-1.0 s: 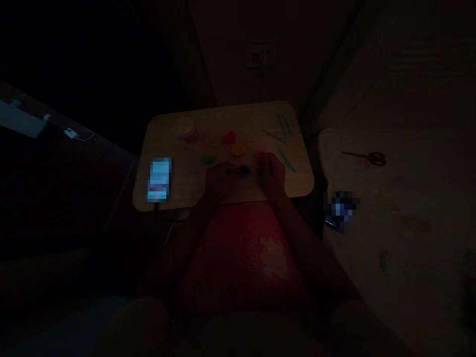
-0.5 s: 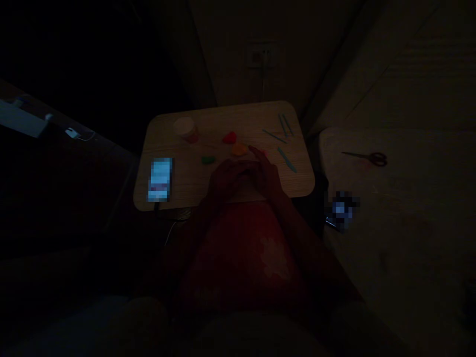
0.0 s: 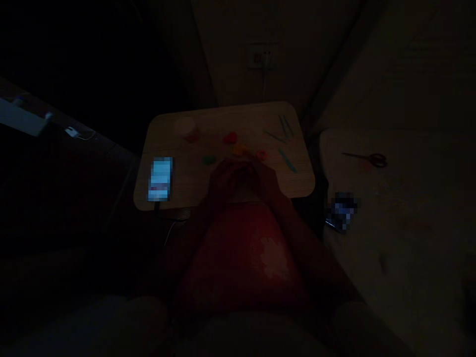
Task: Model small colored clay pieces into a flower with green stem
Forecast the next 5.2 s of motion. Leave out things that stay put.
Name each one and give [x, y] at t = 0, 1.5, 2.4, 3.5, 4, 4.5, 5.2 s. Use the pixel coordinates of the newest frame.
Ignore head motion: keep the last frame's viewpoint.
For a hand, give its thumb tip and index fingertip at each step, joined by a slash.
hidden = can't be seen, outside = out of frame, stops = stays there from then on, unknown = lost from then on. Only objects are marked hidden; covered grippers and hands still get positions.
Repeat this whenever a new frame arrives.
left hand: [243, 172]/[246, 166] [234, 167]/[242, 164] [235, 167]/[242, 161] [240, 172]/[241, 178] stops
right hand: [247, 168]/[241, 152] [241, 175]/[240, 166] [239, 176]/[240, 168] [246, 171]/[246, 175] [255, 167]/[244, 154] [244, 171]/[244, 170] [246, 169]/[244, 169]

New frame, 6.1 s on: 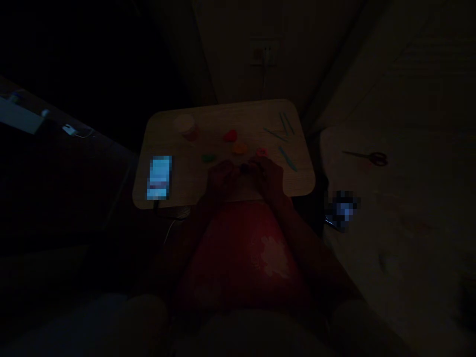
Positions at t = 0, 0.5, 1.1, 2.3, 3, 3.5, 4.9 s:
dark purple clay piece: [244, 169] [245, 169] [245, 169] [244, 168] [244, 169] [244, 170] [231, 166]
left hand: [239, 169]/[239, 179] [240, 170]/[238, 179] [239, 170]/[239, 179] [240, 169]/[239, 178] [239, 166]/[239, 165] [246, 173]/[247, 164] [243, 171]/[237, 159]
right hand: [251, 164]/[246, 163] [248, 165]/[247, 171] [250, 164]/[244, 163] [248, 165]/[245, 164] [266, 158]/[257, 150] [264, 157]/[257, 156] [247, 167]/[243, 165]

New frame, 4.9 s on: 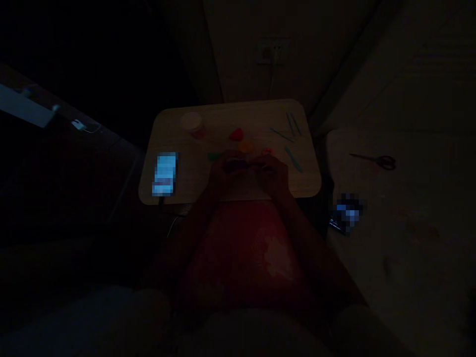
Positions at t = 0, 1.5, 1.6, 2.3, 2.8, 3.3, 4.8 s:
dark purple clay piece: [237, 165] [246, 163] [246, 163] [243, 164] [215, 159] [240, 167] [237, 161]
green clay piece: [213, 157] [213, 157] [213, 157] [213, 157] [213, 157] [213, 157] [248, 168]
left hand: [249, 170]/[243, 158] [249, 166]/[249, 162] [249, 166]/[249, 163] [240, 160]/[246, 156] [209, 148]/[225, 150] [246, 171]/[241, 162] [247, 170]/[248, 166]
right hand: [253, 166]/[249, 164] [255, 164]/[253, 164] [254, 165]/[253, 166] [267, 156]/[259, 161] [265, 156]/[258, 162] [265, 157]/[258, 162] [249, 170]/[247, 166]

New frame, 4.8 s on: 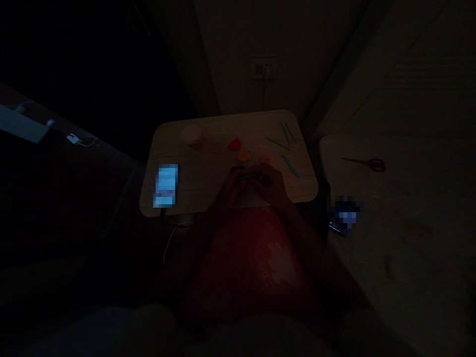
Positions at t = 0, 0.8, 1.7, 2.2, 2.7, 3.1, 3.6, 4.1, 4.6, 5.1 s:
left hand: [247, 179]/[248, 174] [257, 177]/[253, 188] [251, 176]/[250, 185] [245, 171]/[251, 189] [244, 170]/[246, 182] [251, 179]/[253, 188] [257, 187]/[258, 181] [250, 179]/[251, 185] [253, 178]/[254, 183] [252, 182]/[251, 181]
right hand: [249, 179]/[247, 174] [256, 174]/[258, 177] [254, 178]/[251, 171] [253, 177]/[256, 179] [254, 176]/[252, 176] [250, 178]/[249, 174] [254, 175]/[253, 177] [247, 184]/[250, 182] [255, 178]/[250, 176] [249, 176]/[249, 181]

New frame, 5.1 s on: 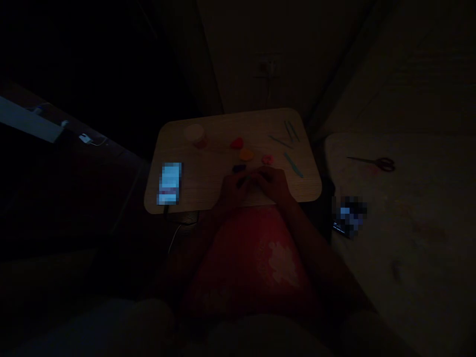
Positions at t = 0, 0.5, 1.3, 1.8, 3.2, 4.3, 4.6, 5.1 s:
left hand: [253, 180]/[253, 180] [254, 179]/[249, 185] [254, 177]/[253, 179] [255, 179]/[255, 176] [257, 180]/[254, 183] [244, 171]/[251, 185] [254, 178]/[249, 189] [257, 179]/[251, 189]
right hand: [251, 175]/[251, 179] [253, 175]/[252, 179] [257, 176]/[257, 163] [265, 170]/[265, 160] [264, 179]/[272, 165] [256, 176]/[259, 177] [253, 178]/[258, 177] [251, 179]/[256, 181]

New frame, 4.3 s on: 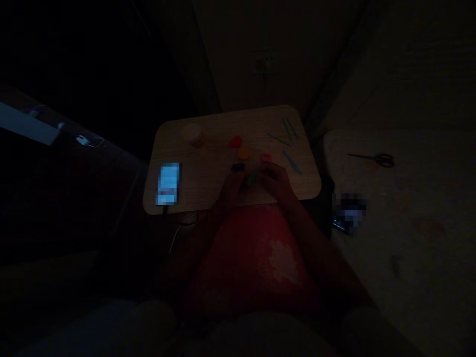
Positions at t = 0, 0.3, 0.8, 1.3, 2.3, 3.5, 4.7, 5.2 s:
green clay piece: [252, 178] [253, 175] [250, 177] hidden hidden hidden [194, 130] [190, 129]
left hand: [243, 170]/[251, 184] [253, 176]/[249, 188] [256, 178]/[250, 187] [248, 179]/[245, 190] [245, 174]/[249, 180] [232, 167]/[231, 171] [190, 127]/[194, 124] [186, 125]/[187, 122]
right hand: [255, 174]/[258, 175] [252, 176]/[257, 176] [251, 178]/[255, 179] [251, 177]/[249, 177] [254, 173]/[253, 176] stops

